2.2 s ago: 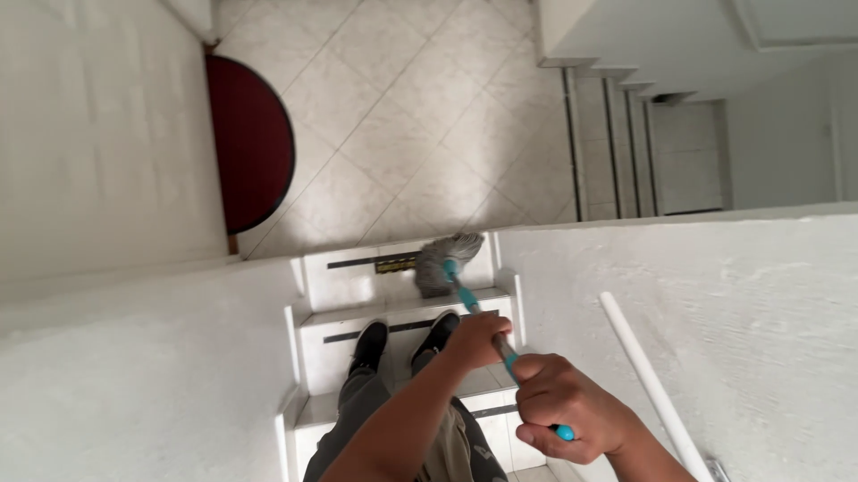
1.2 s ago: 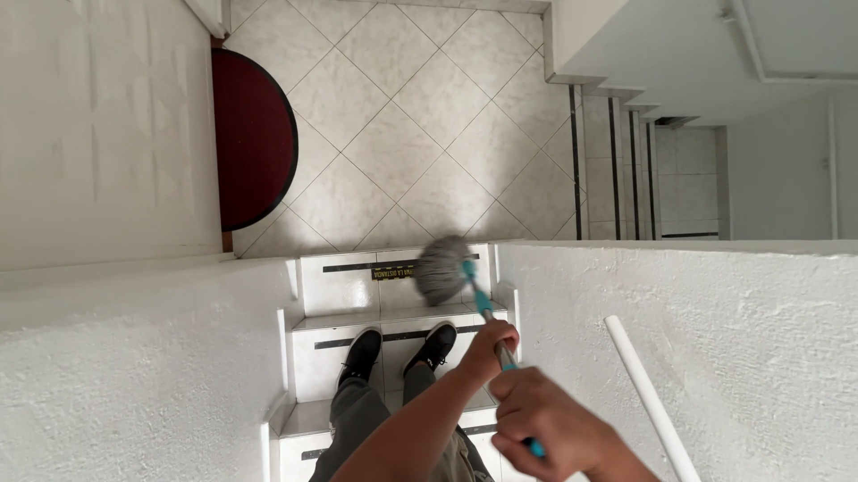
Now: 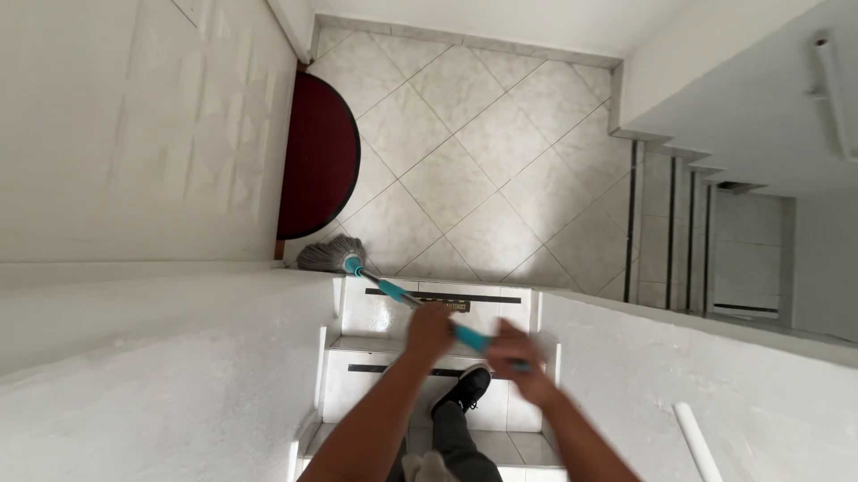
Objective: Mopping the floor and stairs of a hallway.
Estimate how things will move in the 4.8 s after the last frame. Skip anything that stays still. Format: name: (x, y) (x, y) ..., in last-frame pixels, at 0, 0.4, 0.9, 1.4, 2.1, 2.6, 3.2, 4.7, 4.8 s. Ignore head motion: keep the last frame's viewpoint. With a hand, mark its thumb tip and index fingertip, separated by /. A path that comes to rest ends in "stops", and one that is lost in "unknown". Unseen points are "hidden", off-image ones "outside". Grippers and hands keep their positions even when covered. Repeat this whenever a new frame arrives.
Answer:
gray string mop with teal handle: (393, 291) (405, 277) (528, 275) (405, 273) (467, 272) (591, 288) (470, 281) (383, 269) (361, 267)
left hand: (449, 325)/(450, 312) (441, 308)/(445, 308) (565, 324)/(551, 329) (458, 325)/(460, 319) (510, 321)/(510, 320) (598, 344)/(591, 342) (515, 338)/(511, 334) (441, 307)/(443, 309) (416, 305)/(420, 305)
right hand: (486, 365)/(485, 359) (472, 320)/(480, 342) (571, 340)/(591, 354) (487, 340)/(492, 349) (531, 332)/(551, 344) (590, 342)/(594, 359) (561, 332)/(553, 359) (456, 318)/(461, 333) (423, 307)/(433, 327)

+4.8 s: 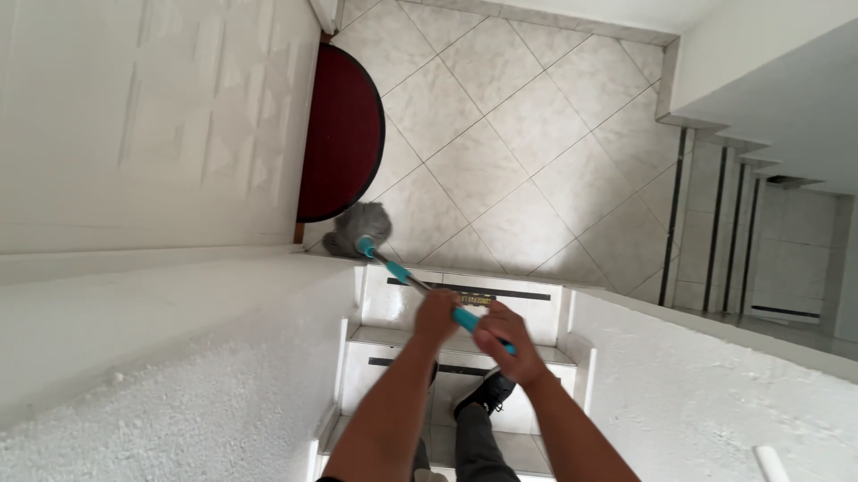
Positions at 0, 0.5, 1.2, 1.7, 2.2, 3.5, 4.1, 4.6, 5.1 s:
gray string mop with teal handle: (398, 272) (361, 276) (458, 373) (460, 418) (642, 427) outside outside outside outside
left hand: (453, 311)/(457, 311) (404, 311)/(409, 306) (534, 373)/(528, 379) (517, 411)/(509, 412) (625, 462)/(627, 464) outside outside outside outside
right hand: (477, 330)/(486, 351) (418, 335)/(422, 357) outside outside outside outside unknown

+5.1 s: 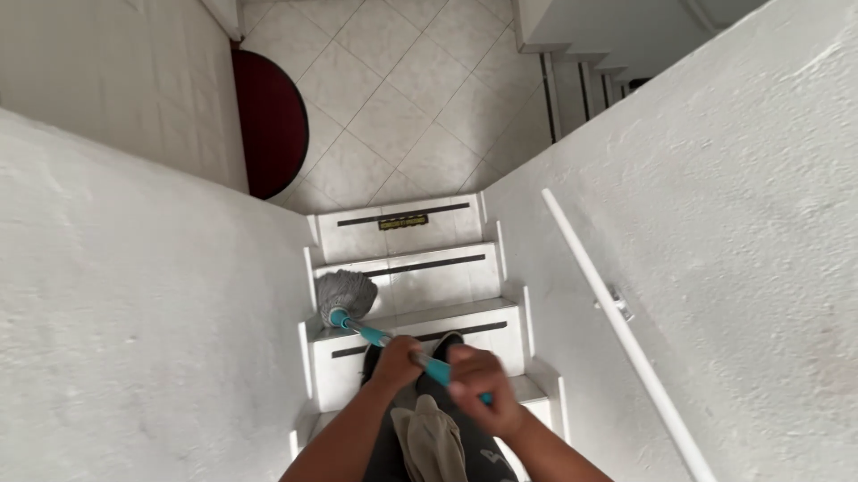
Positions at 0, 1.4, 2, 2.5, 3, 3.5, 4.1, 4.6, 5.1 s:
gray string mop with teal handle: (375, 337) (441, 319) (406, 320) (327, 337) (380, 369) outside outside outside outside
left hand: (419, 359)/(420, 353) (490, 359)/(486, 361) (460, 360)/(448, 364) (376, 367)/(373, 358) (422, 372)/(417, 371) outside outside outside outside
right hand: (450, 390)/(473, 407) (500, 438)/(547, 452) (455, 470)/(489, 475) (357, 425)/(384, 436) (467, 473)/(470, 477) unknown

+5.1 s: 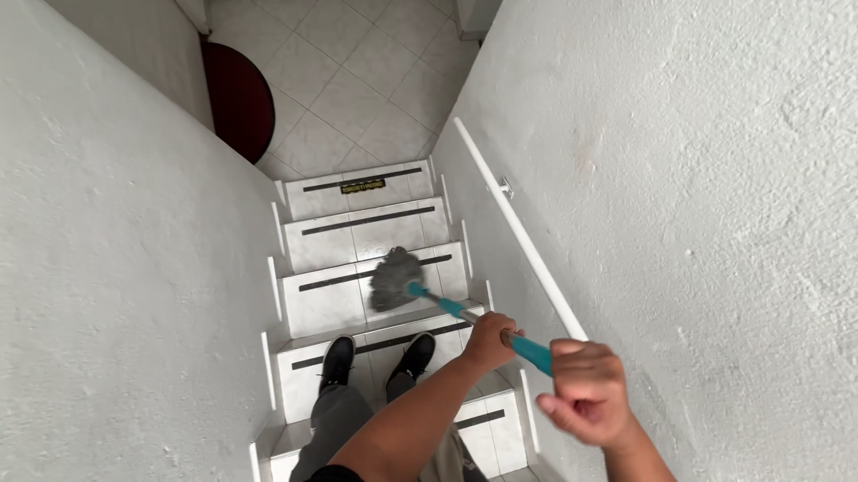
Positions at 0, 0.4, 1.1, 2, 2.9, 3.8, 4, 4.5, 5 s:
gray string mop with teal handle: (452, 308) (471, 299) (326, 324) (308, 338) (455, 327) outside outside outside outside
left hand: (519, 336)/(499, 344) (512, 344)/(508, 342) (393, 351)/(389, 353) (379, 385)/(373, 384) (491, 381)/(486, 380) outside outside outside outside
right hand: (536, 395)/(575, 415) (537, 341)/(534, 371) (395, 376)/(420, 393) (337, 448)/(358, 463) (469, 432)/(483, 462) outside outside outside outside

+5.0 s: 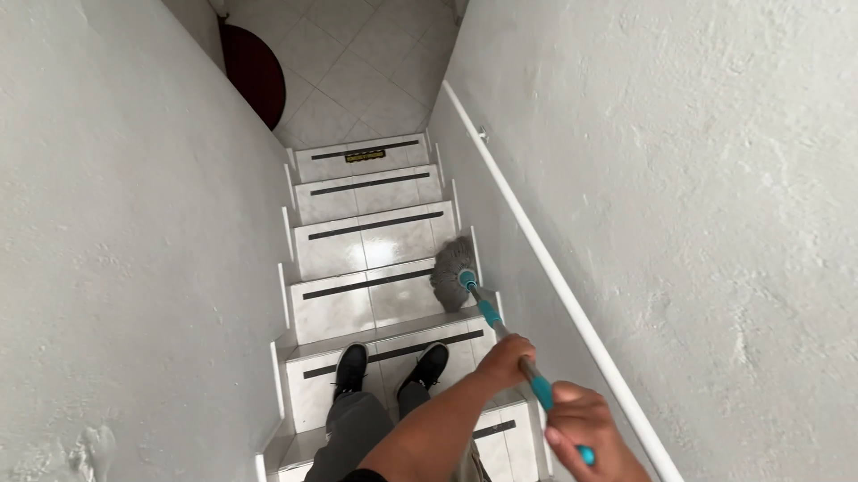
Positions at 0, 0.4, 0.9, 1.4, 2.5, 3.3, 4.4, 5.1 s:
gray string mop with teal handle: (488, 312) (394, 320) (358, 346) (478, 334) (323, 376) outside outside outside
left hand: (527, 372)/(526, 367) (444, 366)/(444, 364) (421, 374)/(418, 373) (510, 391)/(504, 390) (370, 400)/(363, 391) outside outside outside
right hand: (543, 430)/(570, 461) (444, 460)/(481, 466) (458, 453)/(481, 459) (501, 471)/outside (366, 450)/(374, 459) outside outside outside

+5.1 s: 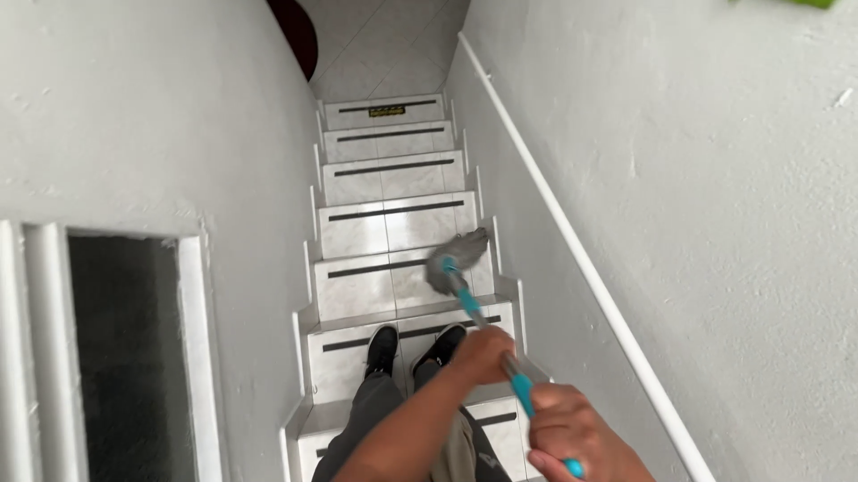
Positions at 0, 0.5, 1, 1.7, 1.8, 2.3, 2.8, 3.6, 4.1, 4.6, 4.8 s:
gray string mop with teal handle: (469, 304) (360, 315) (496, 302) (319, 330) (321, 332) (353, 338) (493, 467) outside outside outside outside
left hand: (509, 366)/(502, 362) (413, 352)/(412, 352) (525, 331)/(522, 330) (383, 336)/(373, 324) (376, 333)/(373, 325) (409, 334)/(398, 333) (573, 410)/(553, 411) outside outside outside outside
right hand: (525, 455)/(556, 468) (444, 413)/(463, 425) (526, 357)/(558, 374) (342, 354)/(362, 345) (345, 347)/(354, 332) (392, 333)/(401, 346) (634, 476)/outside outside outside outside outside

